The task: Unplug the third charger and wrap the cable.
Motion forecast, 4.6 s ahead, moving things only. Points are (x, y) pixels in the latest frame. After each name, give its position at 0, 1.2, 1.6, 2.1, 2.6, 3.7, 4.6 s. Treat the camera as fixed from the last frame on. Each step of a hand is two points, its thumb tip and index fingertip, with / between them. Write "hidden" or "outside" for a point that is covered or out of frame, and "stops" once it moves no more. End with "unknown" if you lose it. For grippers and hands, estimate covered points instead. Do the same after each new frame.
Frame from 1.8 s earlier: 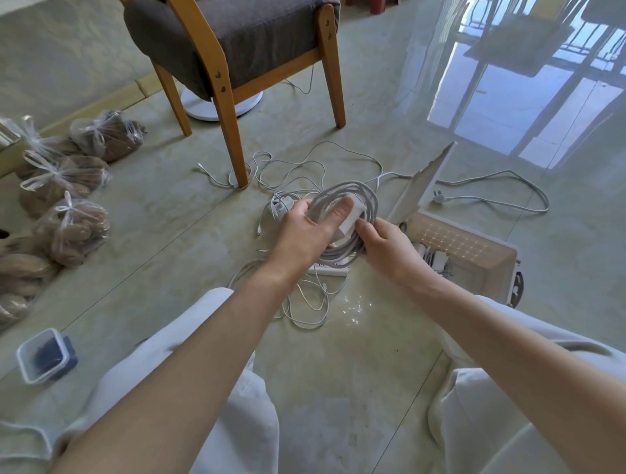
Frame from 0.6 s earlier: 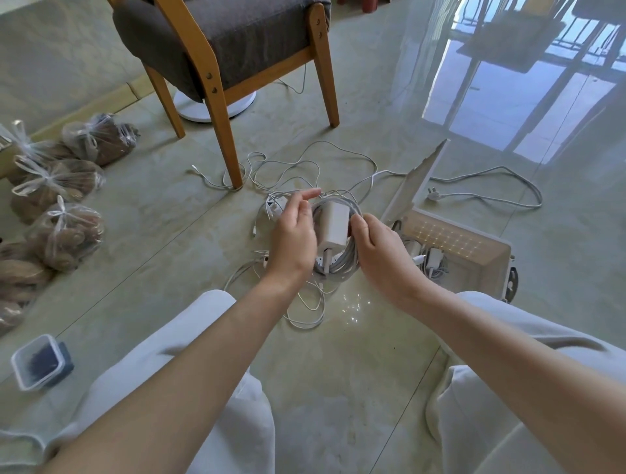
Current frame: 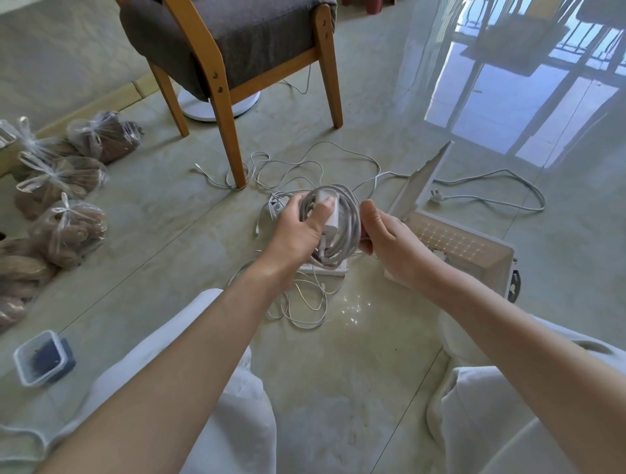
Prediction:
white charger with coiled grey-white cable: (330, 223) (329, 223) (333, 233) (334, 241) (334, 249) (335, 227) (347, 257)
left hand: (329, 193)/(325, 193) (333, 195)/(326, 190) (336, 202)/(338, 206) (336, 217)/(333, 212) (341, 232)/(337, 226) (340, 202)/(344, 202) (349, 230)/(350, 232)
right hand: (359, 200)/(357, 238) (365, 233)/(356, 235) (345, 236)/(340, 228) (335, 230)/(341, 227) (355, 224)/(360, 228) (361, 222)/(358, 228) (371, 247)/(357, 244)

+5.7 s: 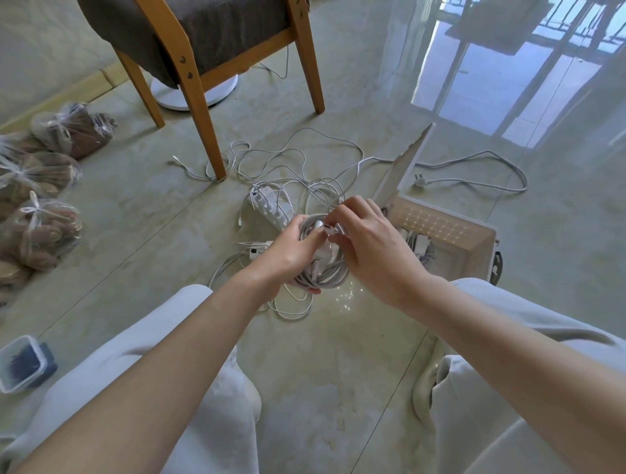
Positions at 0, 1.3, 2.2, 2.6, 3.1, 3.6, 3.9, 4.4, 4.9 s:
white charger with coiled grey-white cable: (324, 252) (338, 239) (336, 248) (335, 235) (334, 229) (331, 236) (340, 239) (311, 210) (355, 189)
left hand: (328, 219)/(327, 218) (338, 207)/(328, 211) (349, 233)/(346, 215) (337, 200)/(343, 204) (327, 186)/(326, 208) (317, 202)/(327, 210) (365, 216)/(335, 216) (319, 219)/(296, 176) (369, 214)/(346, 160)
right hand: (334, 232)/(328, 224) (337, 218)/(350, 198) (342, 218)/(339, 212) (343, 201)/(337, 185) (349, 188)/(332, 208) (350, 199)/(336, 209) (361, 201)/(348, 212) (284, 206)/(307, 204) (331, 194)/(342, 185)

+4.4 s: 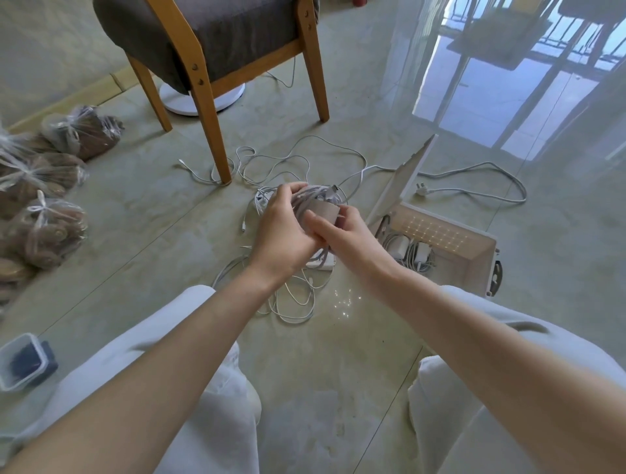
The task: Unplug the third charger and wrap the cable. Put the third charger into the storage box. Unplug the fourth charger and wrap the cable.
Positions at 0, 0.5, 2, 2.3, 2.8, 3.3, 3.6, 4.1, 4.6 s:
white charger with coiled grey-white cable: (320, 214) (363, 195) (450, 267) stops
left hand: (328, 223)/(306, 181) (376, 220)/(354, 167) (371, 277)/(385, 270) (367, 276)/(385, 269) (336, 253)/(346, 255) (252, 264)/(257, 250) (260, 270)/(262, 254) (258, 263)/(262, 260) (259, 261)/(261, 263)
right hand: (295, 210)/(315, 209) (340, 199)/(350, 191) (443, 260)/(467, 262) (437, 264)/(456, 257) (361, 238)/(353, 226) (282, 255)/(264, 246) (256, 252)/(259, 250) (268, 254)/(266, 250) (272, 253)/(269, 252)

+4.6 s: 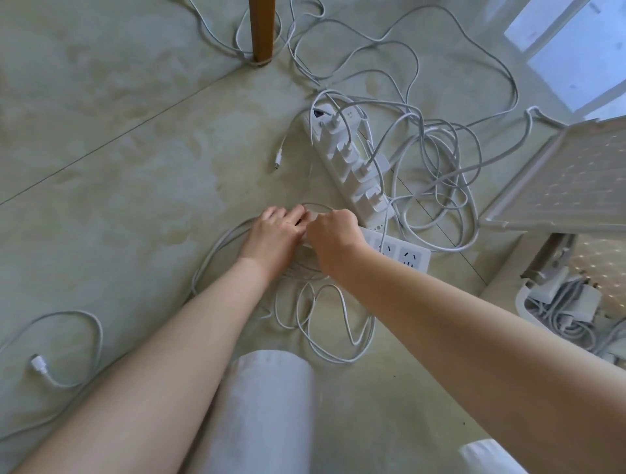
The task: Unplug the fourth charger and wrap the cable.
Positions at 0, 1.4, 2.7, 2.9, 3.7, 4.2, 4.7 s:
left hand: (297, 240)/(298, 238) (373, 175)/(369, 163) unknown
right hand: (324, 232)/(318, 225) (446, 199)/(464, 209) unknown

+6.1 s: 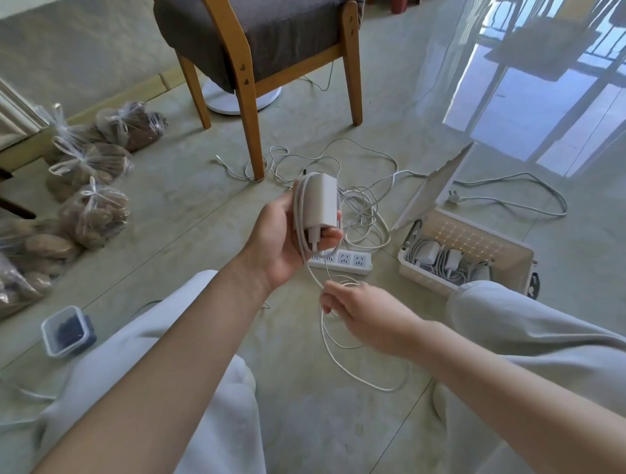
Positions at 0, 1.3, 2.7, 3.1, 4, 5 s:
white block charger with long white cable: (319, 202) (327, 214) (316, 217) (328, 214) (303, 260) (323, 246)
left hand: (307, 178)/(342, 197) (312, 201)/(342, 213) (315, 197)/(300, 209) (309, 197)/(338, 211) (311, 247)/(292, 251) (326, 219)/(313, 231)
right hand: (326, 298)/(324, 307) (315, 295)/(311, 294) (341, 255)/(334, 264) (316, 287)/(308, 261) (354, 245)/(369, 261) (410, 211)/(394, 216)

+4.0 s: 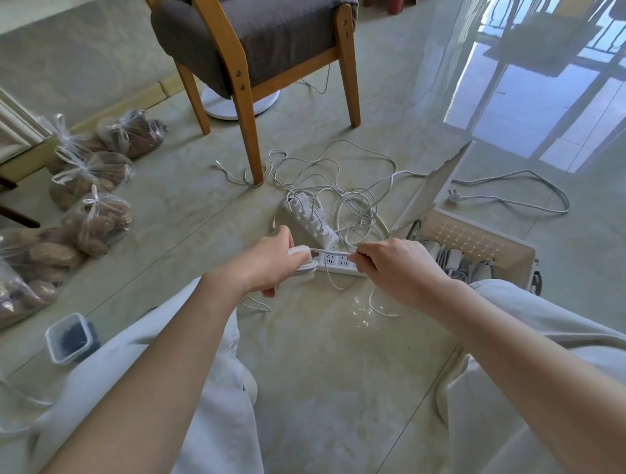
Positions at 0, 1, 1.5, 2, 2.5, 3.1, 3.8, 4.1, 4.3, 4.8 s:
white block charger with long white cable: (298, 264) (318, 249) (309, 242) (332, 224) (316, 271) (306, 235) (326, 253) (323, 270) (316, 270) (333, 259)
left hand: (306, 251)/(288, 254) (320, 222)/(308, 235) (307, 221)/(292, 234) (318, 204)/(351, 224) (328, 245)/(320, 256) (307, 222)/(292, 229) (333, 218)/(340, 252) (339, 236)/(332, 261) (327, 251)/(307, 265) (351, 244)/(328, 252)
right hand: (349, 248)/(365, 263) (404, 212)/(389, 218) (345, 244)/(336, 244) (320, 295)/(317, 299) (352, 250)/(366, 263) (313, 293)/(315, 292) (345, 267)/(346, 274) (346, 264)/(355, 272) (350, 258)/(356, 266) (372, 225)/(366, 239)

